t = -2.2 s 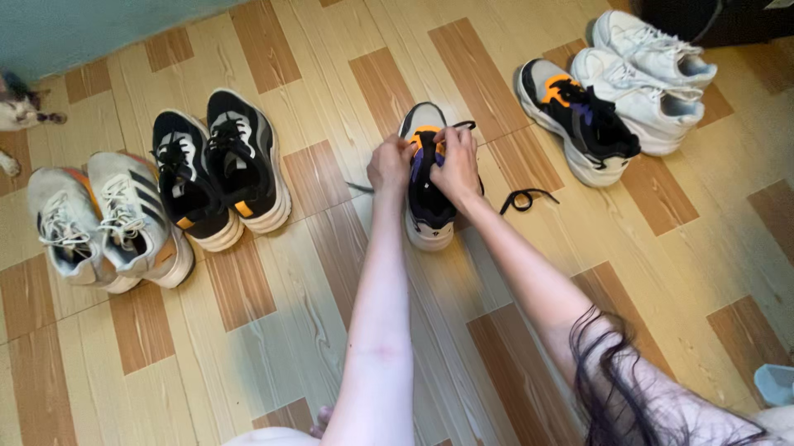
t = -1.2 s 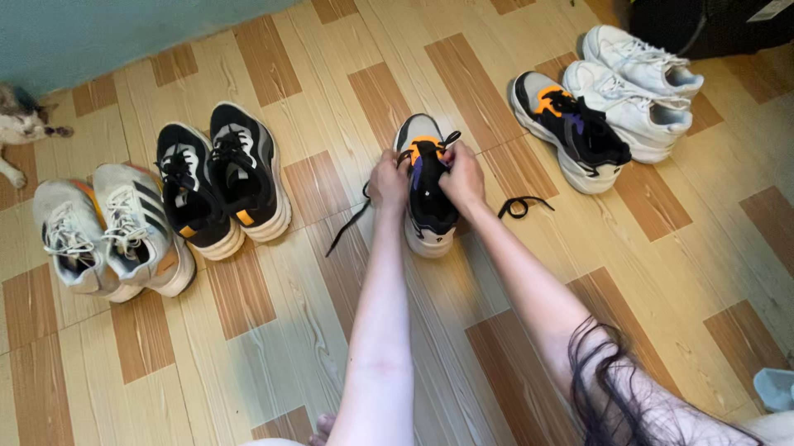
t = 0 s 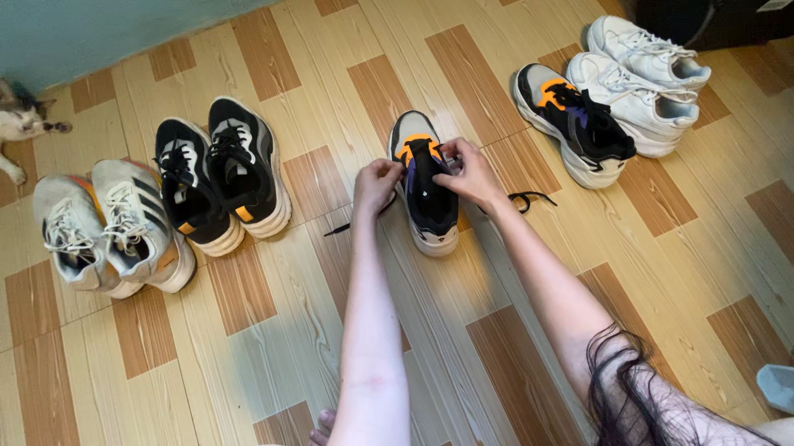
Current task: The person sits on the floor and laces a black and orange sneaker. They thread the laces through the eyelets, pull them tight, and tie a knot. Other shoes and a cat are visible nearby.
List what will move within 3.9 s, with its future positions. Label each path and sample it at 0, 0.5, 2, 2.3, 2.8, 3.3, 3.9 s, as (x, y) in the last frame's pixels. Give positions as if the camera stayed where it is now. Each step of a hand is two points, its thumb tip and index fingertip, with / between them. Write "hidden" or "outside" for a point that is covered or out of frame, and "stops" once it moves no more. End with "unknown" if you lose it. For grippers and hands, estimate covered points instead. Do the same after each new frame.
left hand: (401, 163)/(399, 170) (433, 179)/(401, 174) (339, 137)/(350, 131) (344, 168)/(355, 165) (403, 155)/(396, 145) (397, 154)/(402, 161) (402, 160)/(404, 170)
right hand: (438, 178)/(445, 151) (435, 183)/(446, 157) (436, 148)/(432, 163) (470, 145)/(480, 159) (438, 138)/(437, 127) (438, 143)/(442, 148) (443, 147)/(448, 154)

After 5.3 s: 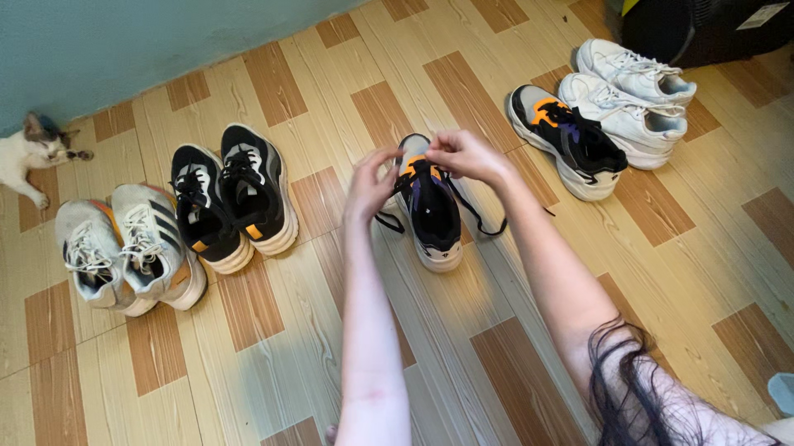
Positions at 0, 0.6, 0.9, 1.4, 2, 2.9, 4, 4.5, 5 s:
left hand: (400, 171)/(400, 156) (409, 160)/(411, 164) (417, 171)/(420, 165) (429, 184)/(426, 178) (428, 176)/(423, 176) (428, 175)/(424, 175) (425, 173)/(422, 169) stops
right hand: (427, 155)/(433, 163) (425, 180)/(432, 167) (435, 181)/(436, 172) (439, 181)/(435, 173) (442, 179)/(435, 173) (436, 182)/(431, 173) (437, 177)/(432, 165) (445, 177)/(439, 166) (439, 180)/(432, 169)

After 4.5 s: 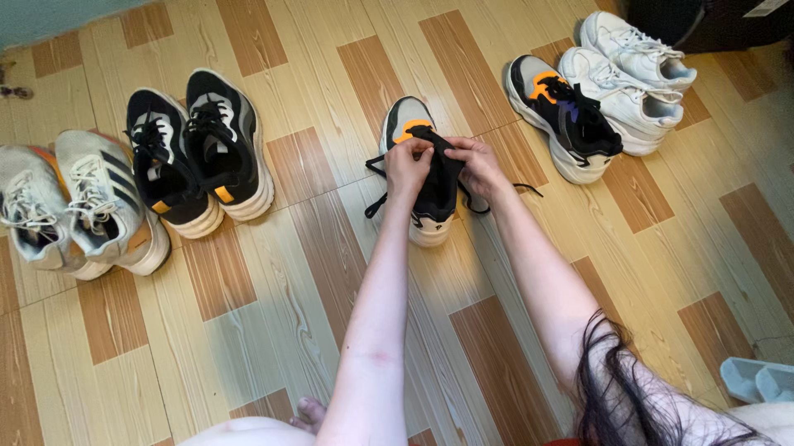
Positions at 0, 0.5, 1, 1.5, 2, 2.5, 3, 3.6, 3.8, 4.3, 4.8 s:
black shoelace: (433, 140) (431, 145) (429, 144) (447, 142) (465, 171) (454, 151) (458, 193) (451, 168) (459, 169) (467, 201) (475, 184)
left hand: (429, 148)/(427, 145) (425, 147)/(423, 144) (427, 147)/(419, 141) (429, 169)/(414, 136) (411, 163)/(407, 134) (410, 160)/(394, 127) (410, 163)/(399, 129) (409, 160)/(394, 127) (411, 162)/(392, 128) (413, 168)/(411, 134) (415, 167)/(416, 137)
right hand: (447, 153)/(442, 140) (440, 156)/(434, 143) (444, 143)/(434, 141) (459, 139)/(460, 139) (513, 179)/(510, 175) (485, 134)/(483, 142) (491, 218)/(476, 215) (440, 145)/(448, 149) (479, 130)/(477, 130) (464, 168)/(457, 178) (502, 164)/(503, 173)

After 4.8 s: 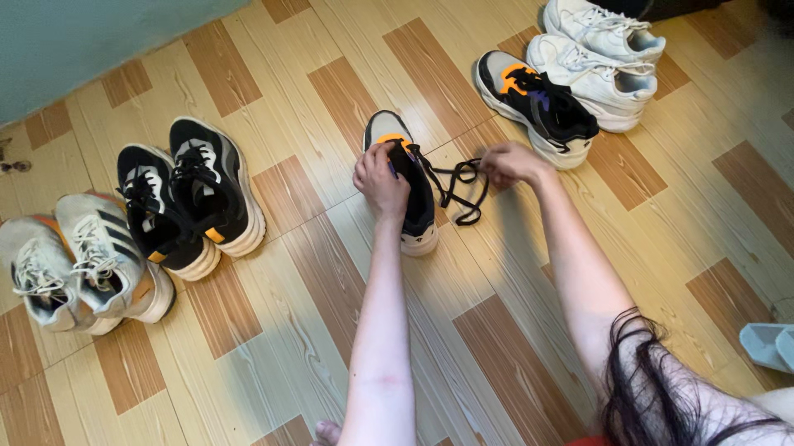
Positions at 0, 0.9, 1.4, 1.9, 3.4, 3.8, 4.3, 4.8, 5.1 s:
black shoelace: (459, 181) (460, 175) (394, 152) (392, 155) (396, 150) (381, 150) (395, 153) (367, 158) (397, 149)
left hand: (395, 174)/(391, 145) (397, 170)/(379, 156) (387, 161)/(381, 155) (386, 161)/(381, 155) (375, 146)/(373, 150) (304, 147)/(307, 146) (385, 162)/(378, 163) (277, 153)/(293, 153) (389, 159)/(377, 173)
right hand: (482, 158)/(485, 166) (464, 80)/(461, 58) (399, 154)/(398, 148) (395, 157)/(397, 153) (408, 163)/(397, 141) (428, 164)/(428, 112) (423, 170)/(421, 122) (431, 171)/(432, 115) (427, 169)/(429, 114)

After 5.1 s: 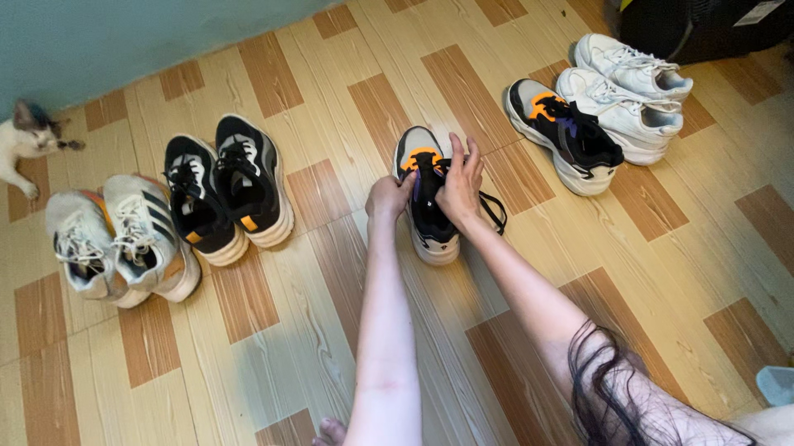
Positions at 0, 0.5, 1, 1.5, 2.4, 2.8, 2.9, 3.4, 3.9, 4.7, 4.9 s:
black shoelace: (422, 167) (401, 182) (418, 167) (421, 168) (427, 165) (427, 168) (426, 168) (410, 160) (428, 167) (443, 171) (441, 179)
left hand: (414, 176)/(401, 189) (360, 173)/(363, 178) (397, 176)/(400, 183) (401, 176)/(408, 194) (403, 181)/(400, 186) (400, 191)/(392, 193) (400, 185)/(393, 188) (398, 132)/(410, 129) (367, 170)/(357, 167) (439, 149)/(443, 134) (455, 153)/(456, 138)
right hand: (450, 187)/(456, 136) (450, 184)/(452, 137) (448, 179)/(444, 153) (438, 167)/(437, 174) (457, 173)/(462, 165) (467, 168)/(468, 153) (457, 166)/(454, 152) (426, 172)/(409, 161) (460, 151)/(460, 162) (444, 162)/(446, 172) (445, 158)/(439, 164)

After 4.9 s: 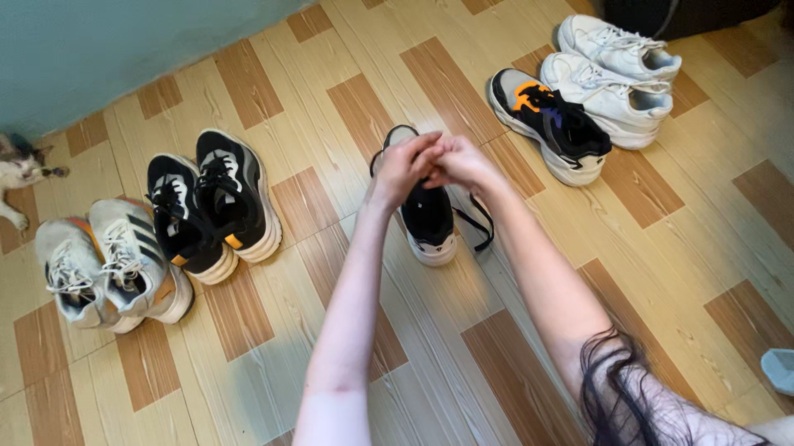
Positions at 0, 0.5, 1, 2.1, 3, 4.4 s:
black shoelace: (426, 177) (424, 165) (420, 169) stops
left hand: (436, 150)/(437, 135) (422, 179)/(421, 174) (398, 165)/(398, 163) (399, 179)/(405, 183) (411, 184)/(396, 183) (419, 185)/(405, 185)
right hand: (429, 155)/(423, 161) (433, 180)/(432, 176) (432, 181)/(430, 177) (434, 179)/(430, 175) (432, 178)/(428, 172) (435, 177)/(433, 177)

